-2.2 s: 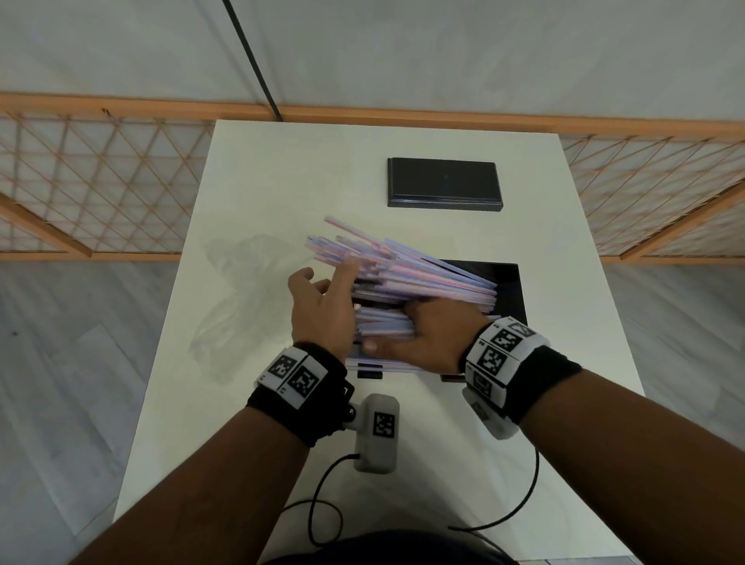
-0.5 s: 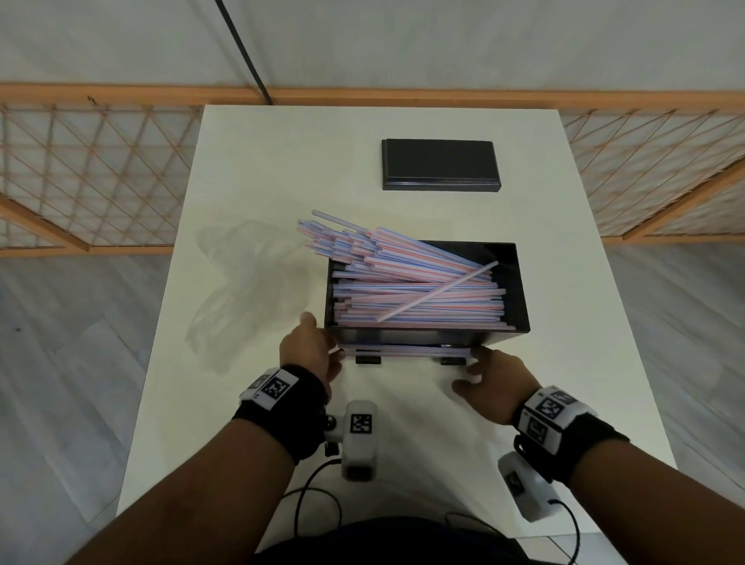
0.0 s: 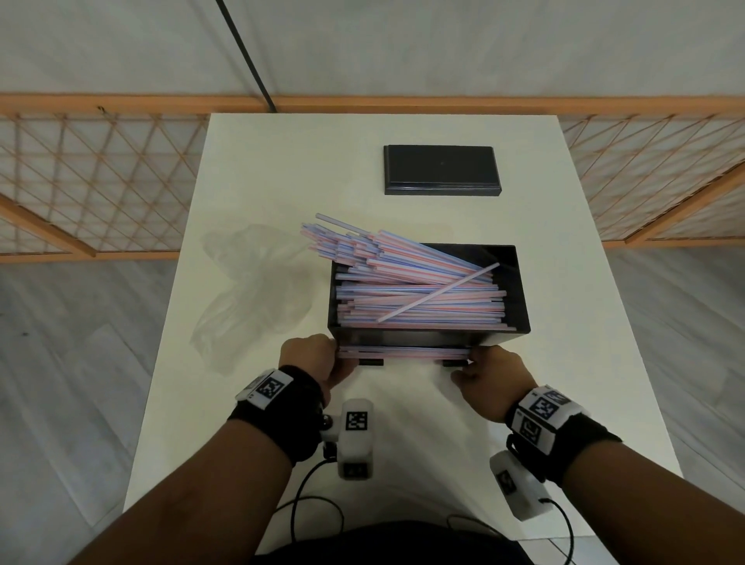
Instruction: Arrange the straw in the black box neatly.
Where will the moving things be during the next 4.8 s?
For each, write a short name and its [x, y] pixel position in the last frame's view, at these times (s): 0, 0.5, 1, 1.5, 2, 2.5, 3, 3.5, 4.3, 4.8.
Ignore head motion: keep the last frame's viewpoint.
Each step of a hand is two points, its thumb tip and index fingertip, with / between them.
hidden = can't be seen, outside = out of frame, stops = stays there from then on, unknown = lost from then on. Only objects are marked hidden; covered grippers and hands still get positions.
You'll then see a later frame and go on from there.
pile of pink and blue striped straws: [411, 283] [411, 283] [411, 283] [411, 283] [391, 275] [393, 272] [391, 275] [393, 279] stops
small bunch of striped straws: [405, 353] [403, 357] [448, 355] hidden hidden hidden hidden hidden hidden hidden
left hand: [339, 345]/[340, 337] [353, 351]/[350, 354] [392, 362]/[376, 365] [424, 320]/[402, 319] [341, 231]/[308, 247] [355, 204]/[326, 224] [345, 209]/[339, 216] [331, 208]/[337, 218] [328, 215]/[335, 223] [335, 217]/[355, 219]
right hand: [456, 368]/[465, 372] [458, 357]/[463, 372] [450, 377]/[500, 373] [434, 336]/[456, 329] [392, 319]/[418, 295] [419, 288]/[439, 257] [393, 292]/[412, 254] [386, 295]/[395, 254] [382, 305]/[403, 273] [370, 316]/[405, 274]

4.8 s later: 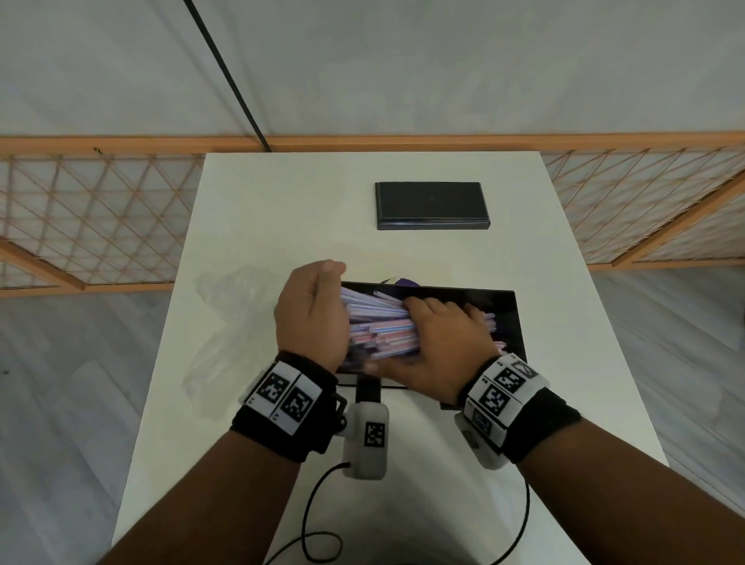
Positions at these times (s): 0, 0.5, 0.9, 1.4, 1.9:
pile of pink and blue striped straws: [387, 326] [396, 332] [408, 331] [414, 337] [420, 332]
left hand: [329, 265]/[349, 265] [367, 256]/[373, 265] [402, 282]/[403, 292] [417, 291]/[418, 289] [409, 269]/[418, 276]
right hand: [366, 362]/[400, 314] [363, 368]/[384, 311] [378, 363]/[388, 320] unknown

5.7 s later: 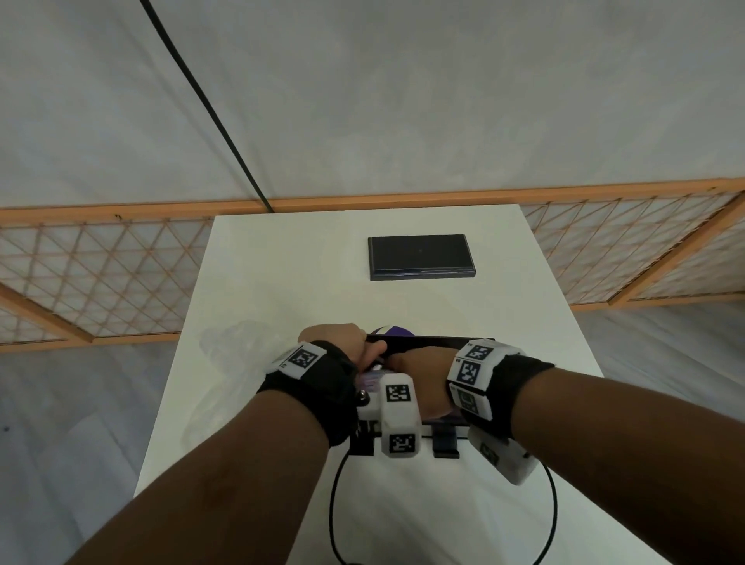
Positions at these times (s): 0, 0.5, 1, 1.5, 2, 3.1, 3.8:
pile of pink and blue striped straws: [375, 379] [375, 383] [364, 383] [368, 376] [372, 383] [400, 390] [409, 401]
left hand: [362, 336]/[361, 330] [313, 308]/[320, 318] [315, 309]/[318, 342] [348, 310]/[316, 303] [342, 310]/[320, 313] [362, 343]/[335, 328] [395, 442]/[390, 385]
right hand: [396, 406]/[392, 386] [375, 404]/[390, 361] [346, 414]/[378, 377] [329, 418]/[363, 376] [336, 422]/[386, 358] [388, 411]/[418, 379] [401, 459]/[412, 389]

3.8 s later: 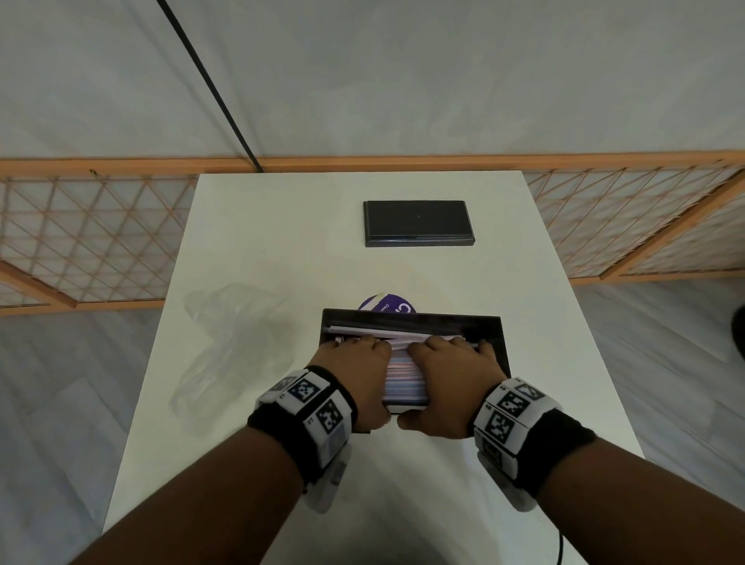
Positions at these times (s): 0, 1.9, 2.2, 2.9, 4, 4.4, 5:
pile of pink and blue striped straws: [404, 368] [403, 356] [402, 362] [392, 358] [411, 368] stops
single pale pink straw: [390, 333] [427, 329] [421, 327] hidden hidden hidden hidden
left hand: [389, 407]/[385, 352] [392, 310]/[393, 310] [377, 306]/[375, 305] [362, 305]/[338, 316] [397, 415]/[395, 356] [399, 418]/[396, 355] [393, 415]/[395, 359]
right hand: [396, 424]/[407, 356] [403, 414]/[411, 361] [402, 411]/[414, 357] [380, 387]/[413, 358] [408, 427]/[417, 360] [406, 433]/[414, 357] [407, 427]/[416, 366]

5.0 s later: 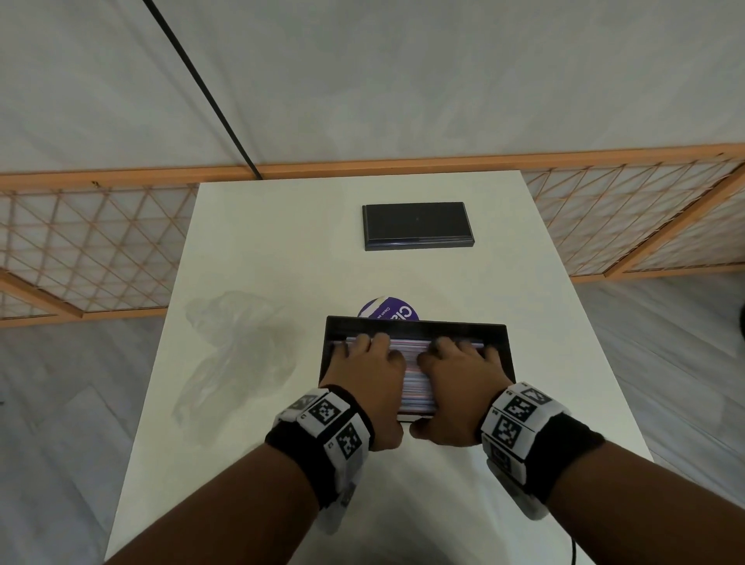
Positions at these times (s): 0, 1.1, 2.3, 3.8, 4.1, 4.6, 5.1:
pile of pink and blue striped straws: [414, 373] [413, 365] [409, 368] [411, 364] [411, 361] [408, 354] [419, 364]
left hand: [395, 419]/[396, 363] [394, 420]/[400, 369] [390, 412]/[387, 379] [392, 423]/[391, 373] [394, 427]/[398, 369] [398, 425]/[389, 374] [395, 414]/[393, 368]
right hand: [409, 430]/[417, 370] [412, 423]/[416, 375] [415, 424]/[421, 379] [416, 432]/[420, 382] [414, 438]/[412, 379] [405, 446]/[415, 395] [437, 433]/[449, 391]

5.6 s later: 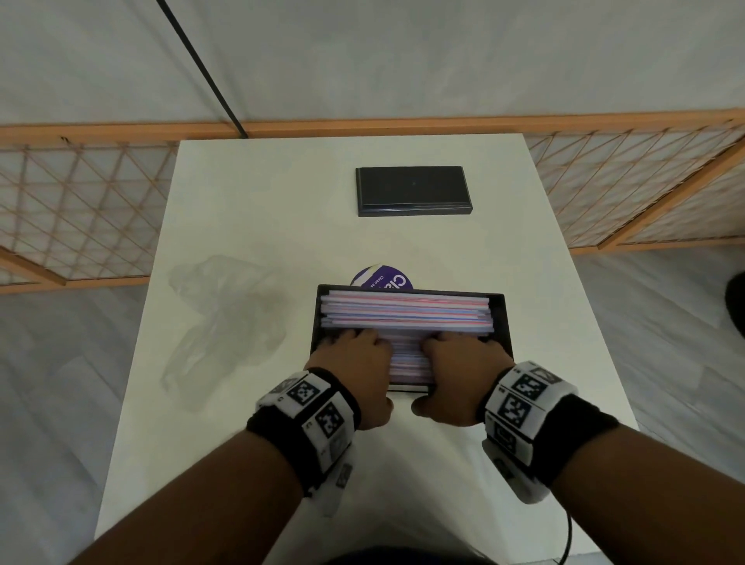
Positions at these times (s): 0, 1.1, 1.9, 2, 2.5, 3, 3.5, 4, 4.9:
left hand: [393, 399]/[387, 354] [392, 402]/[385, 345] [392, 400]/[384, 359] [392, 401]/[384, 361] [392, 397]/[383, 358] [394, 397]/[382, 360] [382, 388]/[379, 366] [383, 383]/[380, 356] [379, 390]/[376, 348]
right hand: [410, 407]/[423, 362] [400, 408]/[415, 359] [416, 388]/[422, 363] [416, 387]/[420, 368] [420, 388]/[425, 364] [423, 390]/[426, 378] [424, 404]/[437, 388] [423, 398]/[430, 378] [426, 399]/[431, 372]

